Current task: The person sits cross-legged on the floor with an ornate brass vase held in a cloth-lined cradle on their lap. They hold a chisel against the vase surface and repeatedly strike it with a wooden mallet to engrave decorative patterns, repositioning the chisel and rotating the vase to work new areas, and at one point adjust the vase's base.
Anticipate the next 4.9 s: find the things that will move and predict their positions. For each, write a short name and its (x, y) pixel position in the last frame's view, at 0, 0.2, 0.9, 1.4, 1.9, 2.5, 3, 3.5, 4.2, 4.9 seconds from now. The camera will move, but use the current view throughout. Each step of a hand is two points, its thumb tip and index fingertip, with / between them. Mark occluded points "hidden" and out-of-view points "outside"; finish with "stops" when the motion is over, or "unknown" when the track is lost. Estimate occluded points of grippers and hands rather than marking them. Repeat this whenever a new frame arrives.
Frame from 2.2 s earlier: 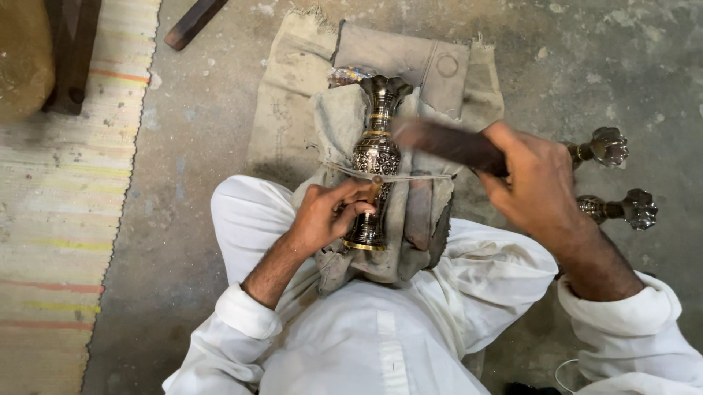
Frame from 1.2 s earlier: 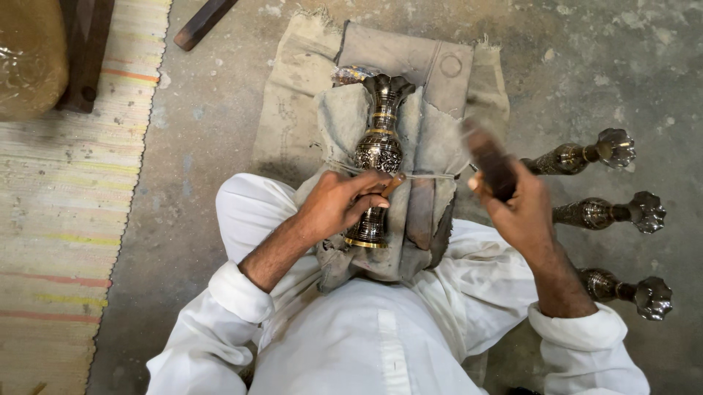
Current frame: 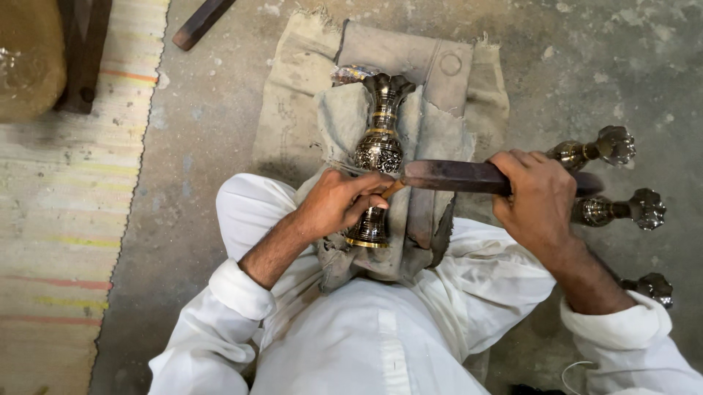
dark wooden mallet stick: (500, 179) (508, 177) (496, 180) (499, 187) (500, 183) (502, 183) (523, 169) (461, 204) (406, 221) (479, 198)
small wooden-handled chisel: (388, 193) (389, 192) (391, 186) (405, 188) (406, 189) (404, 189) (406, 183) (348, 168) (330, 168) (388, 185)
left hand: (381, 201)/(391, 179) (380, 200)/(391, 180) (393, 200)/(395, 173) (403, 204)/(404, 182) (401, 204)/(404, 183) (400, 203)/(405, 179) (406, 197)/(407, 175) (364, 183)/(358, 166) (340, 184)/(337, 166) (385, 199)/(387, 174)
right hand: (497, 186)/(498, 167) (501, 188)/(502, 167) (496, 193)/(501, 176) (494, 192)/(498, 178) (493, 188)/(498, 177) (496, 187)/(501, 173) (507, 179)/(519, 163) (427, 229)/(444, 224) (380, 246)/(390, 231) (454, 207)/(463, 197)

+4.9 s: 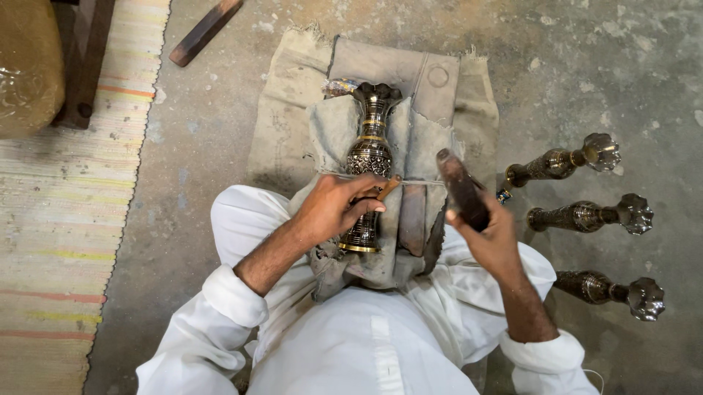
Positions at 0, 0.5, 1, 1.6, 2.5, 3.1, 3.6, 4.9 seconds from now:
dark wooden mallet stick: (470, 204) (490, 183) (484, 180) (498, 188) (496, 165) (499, 155) (487, 145) (482, 112)
small wooden-handled chisel: (383, 192) (384, 193) (386, 192) (384, 192) (388, 178) (384, 175) (375, 175) (362, 171)
left hand: (381, 206)/(382, 182) (381, 206)/(382, 184) (380, 205)/(387, 182) (379, 204)/(386, 180) (387, 194)/(386, 169) (383, 192)/(386, 163) (374, 189)/(374, 162) (365, 183)/(364, 156)
right hand: (447, 213)/(456, 203) (481, 189)/(477, 168) (480, 186)/(482, 171) (492, 196)/(491, 174) (475, 178)/(492, 166) (488, 171)/(495, 147) (481, 159)/(489, 140) (466, 137)/(480, 116)

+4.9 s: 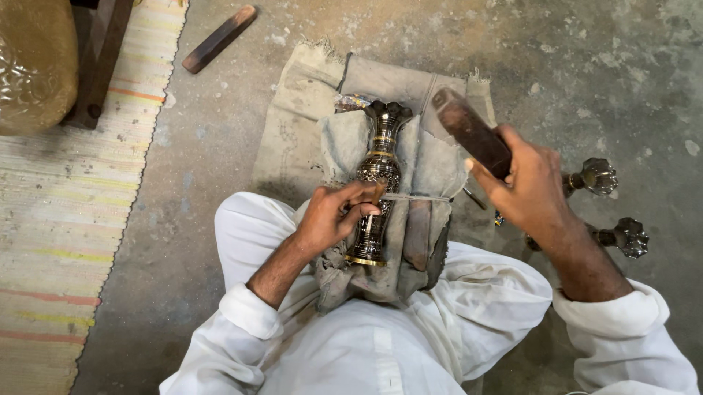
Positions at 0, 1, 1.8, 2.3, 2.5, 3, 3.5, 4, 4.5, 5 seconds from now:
dark wooden mallet stick: (489, 149) (477, 195) (485, 177) (487, 179) (485, 184) (454, 210) (465, 191) (469, 197) (468, 194) (475, 188)
small wooden-handled chisel: (376, 196) (380, 209) (375, 210) (371, 209) (369, 211) (380, 217) stops
left hand: (378, 208)/(378, 183) (381, 224)/(381, 197) (376, 225)/(375, 201) (373, 222)/(373, 198) (371, 221)/(370, 198) (377, 236)/(379, 214) (377, 236)/(380, 213) (375, 234)/(379, 212) stops
right hand: (473, 171)/(487, 152) (470, 202)/(470, 184) (478, 186)/(477, 171) (473, 190)/(471, 169) (476, 199)/(470, 174) (447, 223)/(457, 211) (458, 202)/(466, 190) (465, 208)/(460, 187) (464, 208)/(465, 191) (464, 202)/(474, 188)

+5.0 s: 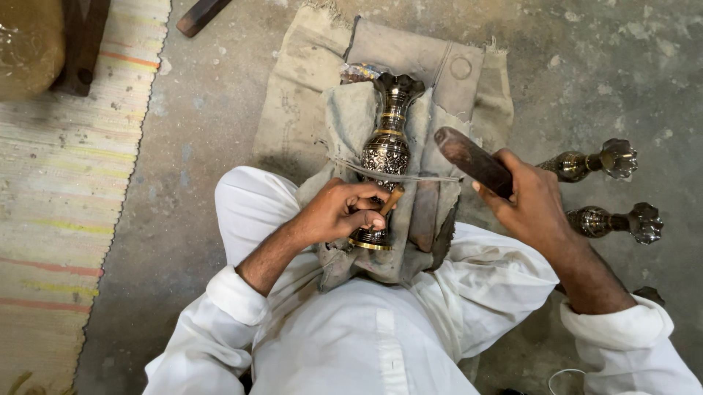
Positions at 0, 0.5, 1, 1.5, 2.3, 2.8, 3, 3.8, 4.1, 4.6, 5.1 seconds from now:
dark wooden mallet stick: (492, 176) (495, 193) (478, 193) (498, 167) (479, 176) (398, 247) (410, 231) (474, 210) (488, 190) (493, 178) (492, 172)
small wooden-handled chisel: (389, 204) (378, 187) (386, 197) (384, 195) (361, 188) (330, 174) (338, 182) (399, 200) (398, 200) (393, 198) (388, 199)
left hand: (379, 220)/(390, 196) (379, 207)/(382, 186) (385, 217)/(387, 189) (381, 216)/(384, 188) (366, 204)/(367, 183) (340, 189)/(334, 172) (348, 198)/(344, 181) (396, 220)/(401, 192) (394, 222)/(397, 194) (387, 219)/(392, 190) (383, 219)/(388, 189)
right hand: (479, 190)/(491, 175) (488, 204)/(477, 184) (467, 206)/(473, 188) (486, 176)/(481, 157) (474, 187)/(469, 171) (392, 250)/(402, 235) (388, 250)/(403, 230) (453, 225)/(460, 204) (480, 209)/(479, 177) (483, 201)/(485, 176) (482, 196)/(487, 171)

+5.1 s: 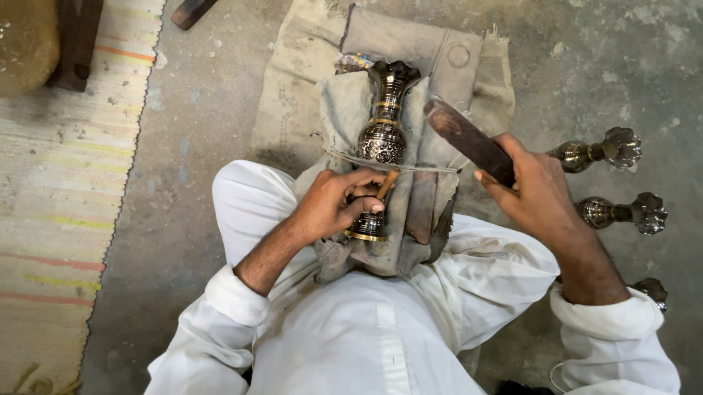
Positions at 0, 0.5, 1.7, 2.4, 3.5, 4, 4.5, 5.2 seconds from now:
dark wooden mallet stick: (490, 158) (484, 154) (473, 139) (471, 175) (479, 179) (477, 187) (487, 167) (483, 181)
small wooden-handled chisel: (386, 187) (380, 187) (365, 183) (393, 189) (395, 191) (394, 193) (392, 193) (385, 193)
left hand: (381, 207)/(386, 177) (377, 207)/(382, 176) (364, 200)/(368, 175) (389, 212)/(391, 189) (394, 216)/(393, 187) (391, 218)/(391, 190) (386, 217)/(388, 191) (379, 218)/(386, 189)
right hand: (479, 183)/(485, 158) (479, 174)/(485, 149) (474, 151)/(457, 133) (461, 194)/(466, 172) (478, 195)/(485, 177) (475, 198)/(477, 173) (474, 198)/(478, 175) (474, 192)/(476, 171)

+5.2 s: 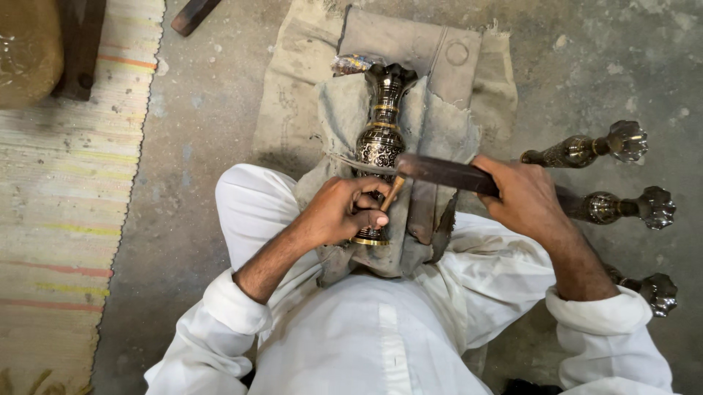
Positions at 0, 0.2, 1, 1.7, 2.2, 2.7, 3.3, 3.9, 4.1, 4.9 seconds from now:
dark wooden mallet stick: (485, 182) (479, 184) (476, 176) (433, 200) (403, 219) (427, 216) (476, 182) (477, 187) (491, 157) (468, 192)
small wooden-handled chisel: (390, 196) (389, 197) (377, 195) (331, 174) (336, 174) (365, 181) (394, 194) (392, 195) (390, 195) (384, 190)
left hand: (385, 220)/(392, 192) (383, 220)/(390, 193) (373, 217)/(380, 191) (341, 193)/(339, 174) (347, 190)/(344, 173) (370, 202)/(370, 181) (391, 220)/(392, 192) (387, 221)/(387, 192) (386, 220)/(388, 193) (380, 210)/(382, 182)
right hand: (477, 193)/(478, 173) (471, 193)/(471, 167) (473, 185)/(470, 161) (404, 232)/(418, 213) (388, 238)/(400, 221) (398, 243)/(416, 231) (467, 201)/(477, 185) (472, 201)/(473, 176) (474, 191)/(484, 169) (458, 213)/(470, 196)

